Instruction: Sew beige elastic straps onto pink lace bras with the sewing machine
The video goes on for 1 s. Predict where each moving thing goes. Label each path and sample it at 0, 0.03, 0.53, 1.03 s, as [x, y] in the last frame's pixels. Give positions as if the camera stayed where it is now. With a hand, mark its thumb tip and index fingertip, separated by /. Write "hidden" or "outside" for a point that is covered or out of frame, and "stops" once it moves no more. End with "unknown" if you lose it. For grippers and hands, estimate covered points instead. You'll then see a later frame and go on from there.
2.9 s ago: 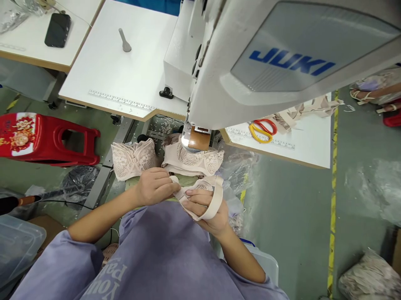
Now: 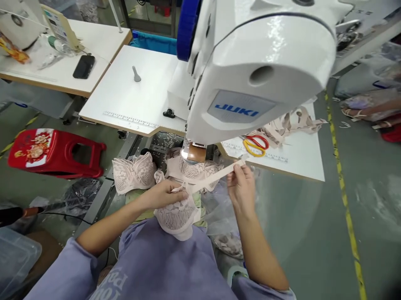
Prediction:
pink lace bra with beige strap: [177, 213] [178, 212] [182, 204] [191, 201]
left hand: [190, 195]/[180, 204] [190, 194]/[182, 203] [188, 186]/[183, 196] [189, 197]/[186, 198]
right hand: [231, 166]/[226, 165] [229, 166]/[222, 166] [212, 180]/[207, 184] [192, 188]/[186, 189]

